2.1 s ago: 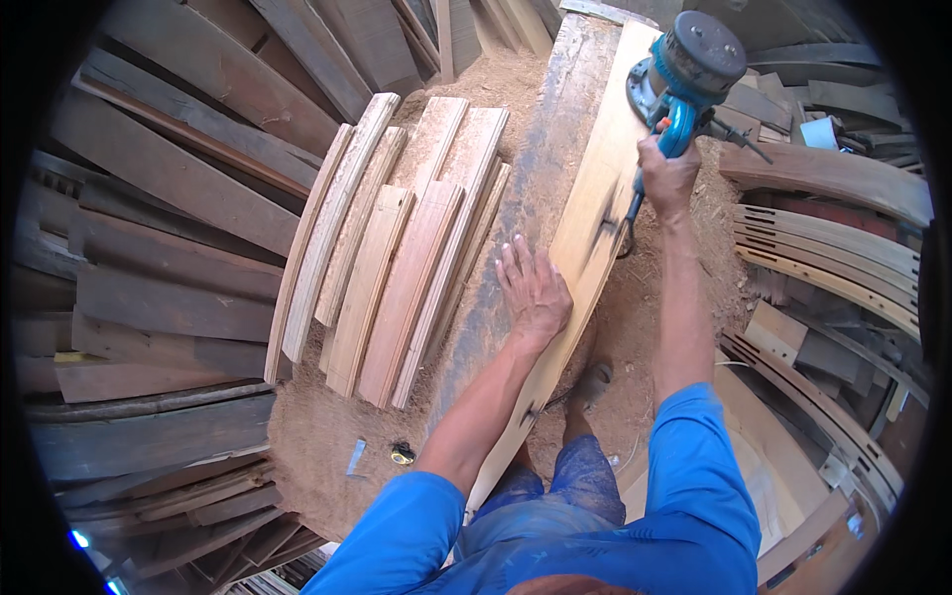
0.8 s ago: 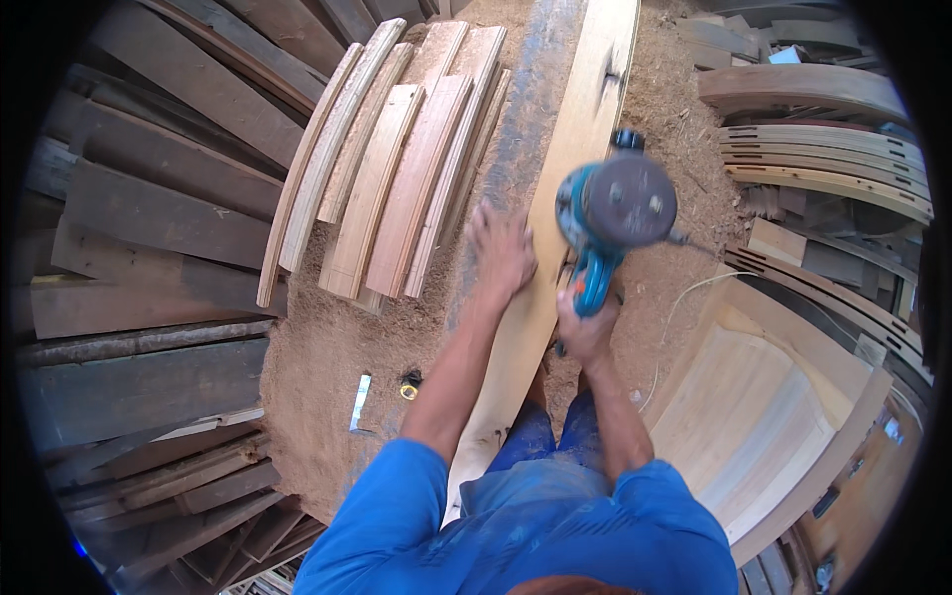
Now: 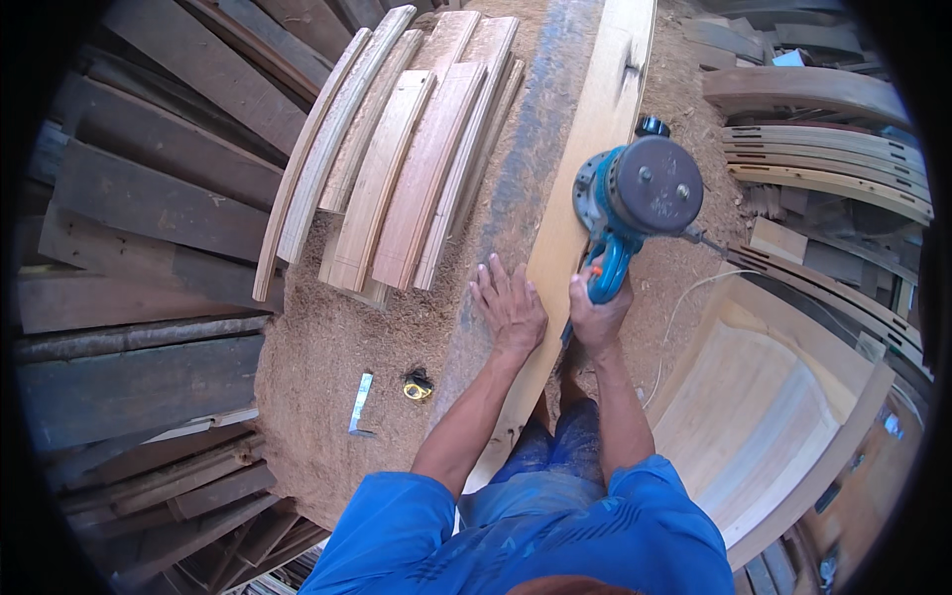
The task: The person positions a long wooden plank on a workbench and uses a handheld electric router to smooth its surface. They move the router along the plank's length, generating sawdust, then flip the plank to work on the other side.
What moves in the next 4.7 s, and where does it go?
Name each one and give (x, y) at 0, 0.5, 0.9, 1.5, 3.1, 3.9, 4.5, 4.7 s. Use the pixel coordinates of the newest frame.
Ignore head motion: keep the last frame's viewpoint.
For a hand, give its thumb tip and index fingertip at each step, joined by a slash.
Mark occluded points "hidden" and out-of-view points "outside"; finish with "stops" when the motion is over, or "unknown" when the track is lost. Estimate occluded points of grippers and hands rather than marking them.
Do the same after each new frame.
teal electric router: (640, 193) (668, 30) (646, 138) (571, 358) (569, 367) (588, 327) (657, 80) (666, 91)
left hand: (531, 286)/(519, 265) (525, 288)/(515, 263) (522, 278)/(511, 257) (495, 361)/(486, 339) (494, 361)/(472, 337) (500, 358)/(490, 336) (495, 369)/(485, 348) (497, 368)/(487, 346)
right hand: (577, 275)/(595, 260) (630, 83)/(642, 70) (598, 226)/(611, 208) (517, 423)/(530, 417) (519, 431)/(530, 426) (525, 393)/(539, 384) (614, 143)/(628, 127) (627, 110)/(637, 97)

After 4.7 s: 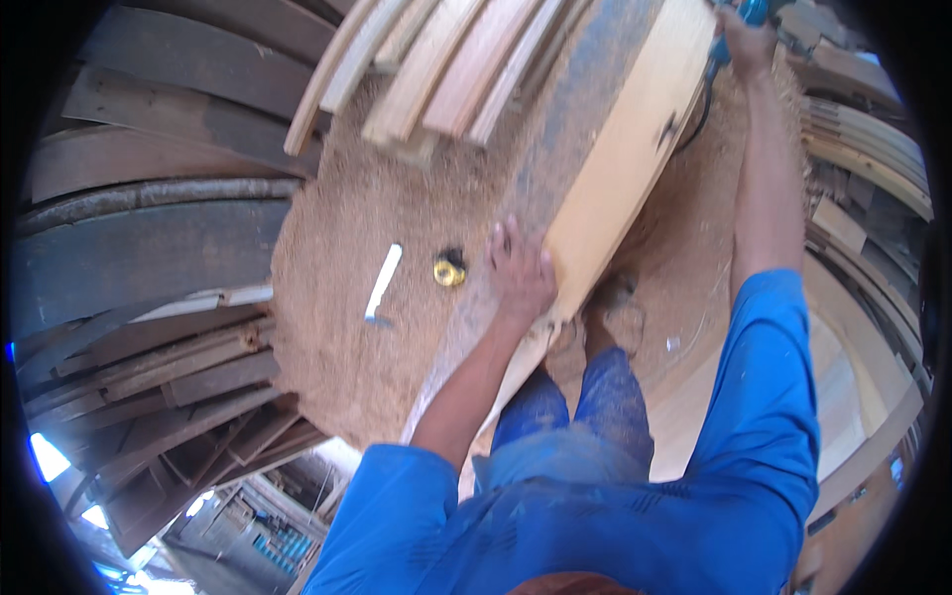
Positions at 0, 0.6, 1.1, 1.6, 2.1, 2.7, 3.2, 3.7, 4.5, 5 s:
teal electric router: (751, 7) (662, 210) (562, 348) (596, 310) (618, 277) (688, 157) (535, 388) (544, 370) (687, 163) (640, 251)
left hand: (544, 256)/(537, 230) (543, 242)/(535, 216) (496, 333)/(487, 310) (498, 338)/(489, 317) unknown
right hand: (713, 15)/(722, 6) (590, 284)/(608, 270) (501, 394)/(514, 391) (522, 362)/(536, 358) (543, 333)/(560, 323) (618, 220)/(638, 195) (487, 425)/(498, 423) (486, 408)/(496, 410) (620, 206)/(637, 198) (578, 297)/(590, 293)

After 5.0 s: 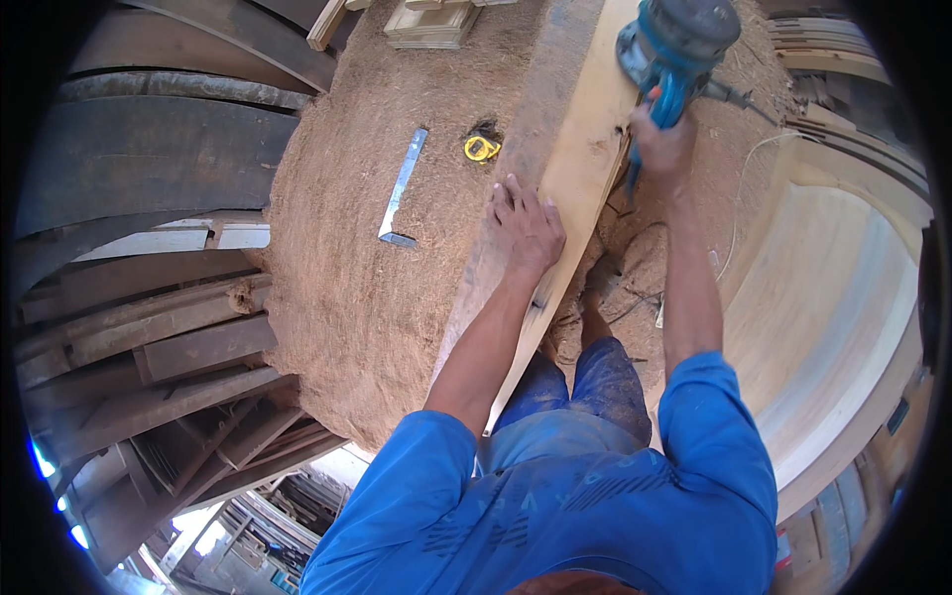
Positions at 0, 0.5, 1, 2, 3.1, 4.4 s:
teal electric router: (680, 40) (579, 300) (600, 250) (671, 38) (552, 345) (631, 172)
left hand: (547, 204)/(524, 182) (515, 275)/(505, 253) (515, 287)/(506, 268) (510, 289)/(500, 267) (486, 352)/(481, 333) (483, 354)/(477, 334)
right hand: (636, 108)/(647, 101) (530, 360)/(543, 356) (536, 322)/(550, 315) (632, 81)/(642, 66) (497, 396)/(507, 394) (581, 233)/(597, 218)

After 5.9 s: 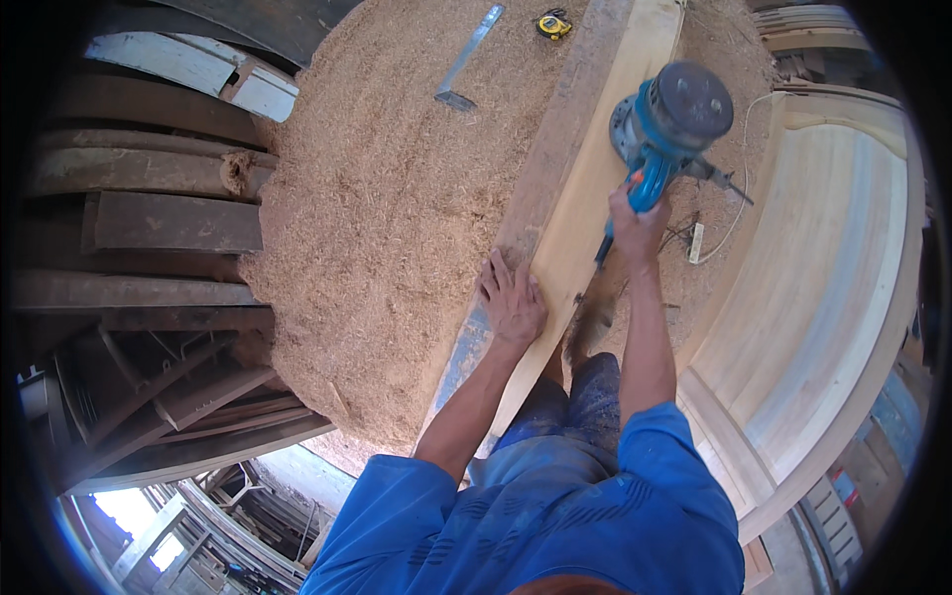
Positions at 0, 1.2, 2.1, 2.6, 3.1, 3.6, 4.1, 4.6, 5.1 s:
teal electric router: (672, 119) (649, 178) (582, 309) (621, 232) (669, 102) (643, 188) (599, 326) (549, 397) (570, 365)
left hand: (533, 279)/(522, 264) (529, 262)/(518, 247) (496, 351)/(484, 334) (496, 352)/(485, 336) (492, 348)/(482, 333) (494, 341)/(484, 326) (489, 365)/(485, 341) (493, 364)/(490, 345) (494, 366)/(492, 345)
right hand: (615, 190)/(627, 186) (606, 219)/(620, 203) (514, 379)/(529, 373) (551, 312)/(566, 303) (615, 159)/(627, 143) (586, 253)/(604, 227) (540, 387)/(555, 373) (496, 447)/(509, 444) (510, 413)/(522, 410)

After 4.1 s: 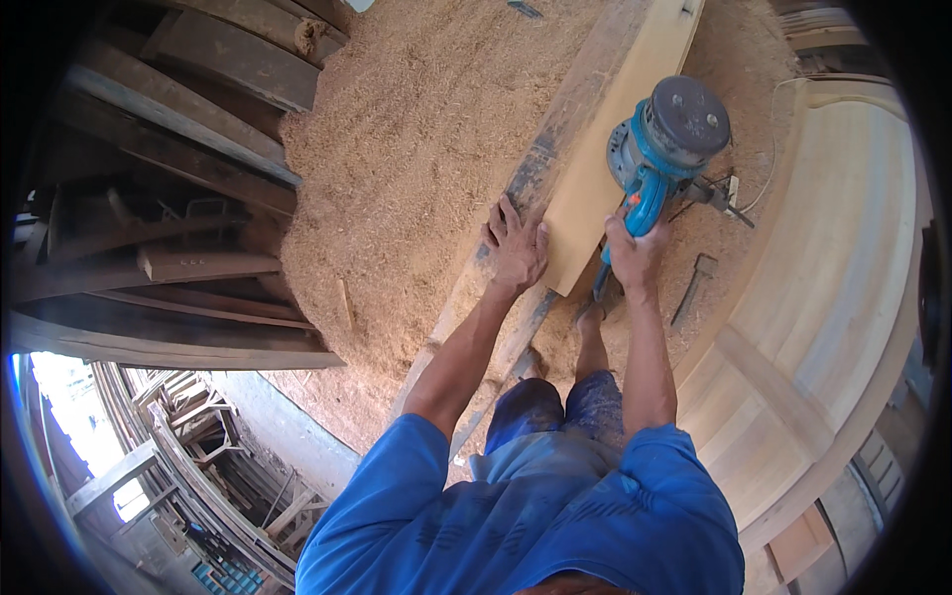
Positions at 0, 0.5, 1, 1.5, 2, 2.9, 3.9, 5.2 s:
teal electric router: (671, 135) (618, 238) (643, 189) (675, 122) (701, 49) (592, 282) (679, 96) (628, 203)
left hand: (542, 226)/(537, 206) (545, 227)/(542, 210) (547, 227)/(545, 209) (546, 256)/(539, 218) (525, 281)/(525, 237) (525, 263)/(534, 228) stops
right hand: (610, 218)/(626, 203) (548, 315)/(566, 307) (569, 265)/(586, 255) (615, 187)/(629, 180) (660, 94)/(671, 85) (513, 354)/(529, 346) (629, 154)/(647, 136) (561, 272)/(577, 258)

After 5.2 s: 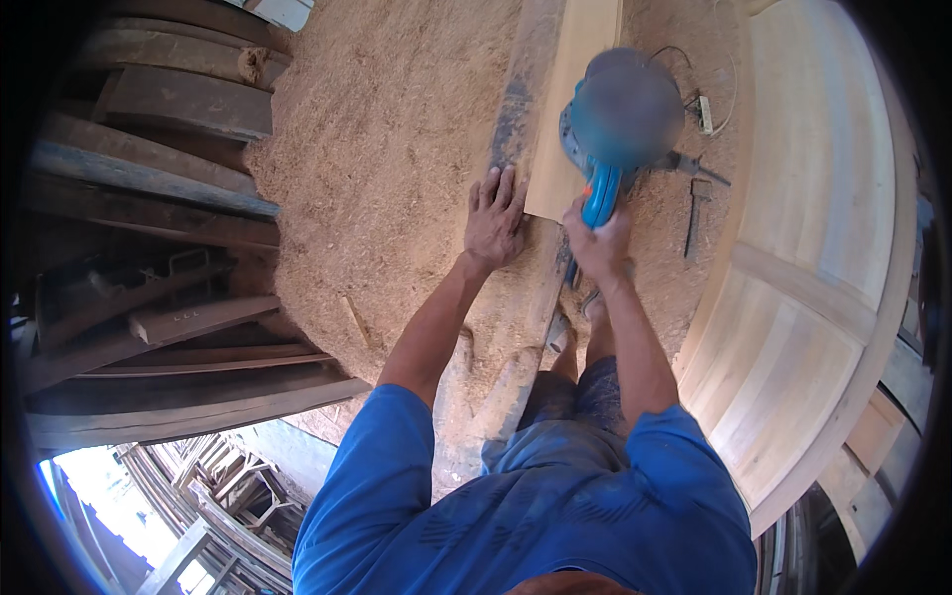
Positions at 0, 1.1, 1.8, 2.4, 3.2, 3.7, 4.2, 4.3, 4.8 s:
teal electric router: (617, 122) (585, 246) (618, 40) outside outside outside outside outside outside
left hand: (525, 218)/(524, 178) (525, 217)/(525, 176) (515, 224)/(522, 186) (564, 45)/(546, 48) (562, 62)/(545, 61) (562, 81)/(546, 82) outside outside outside
right hand: (571, 209)/(583, 191) (531, 333)/(544, 319) (587, 114)/(596, 98) outside outside outside outside outside outside

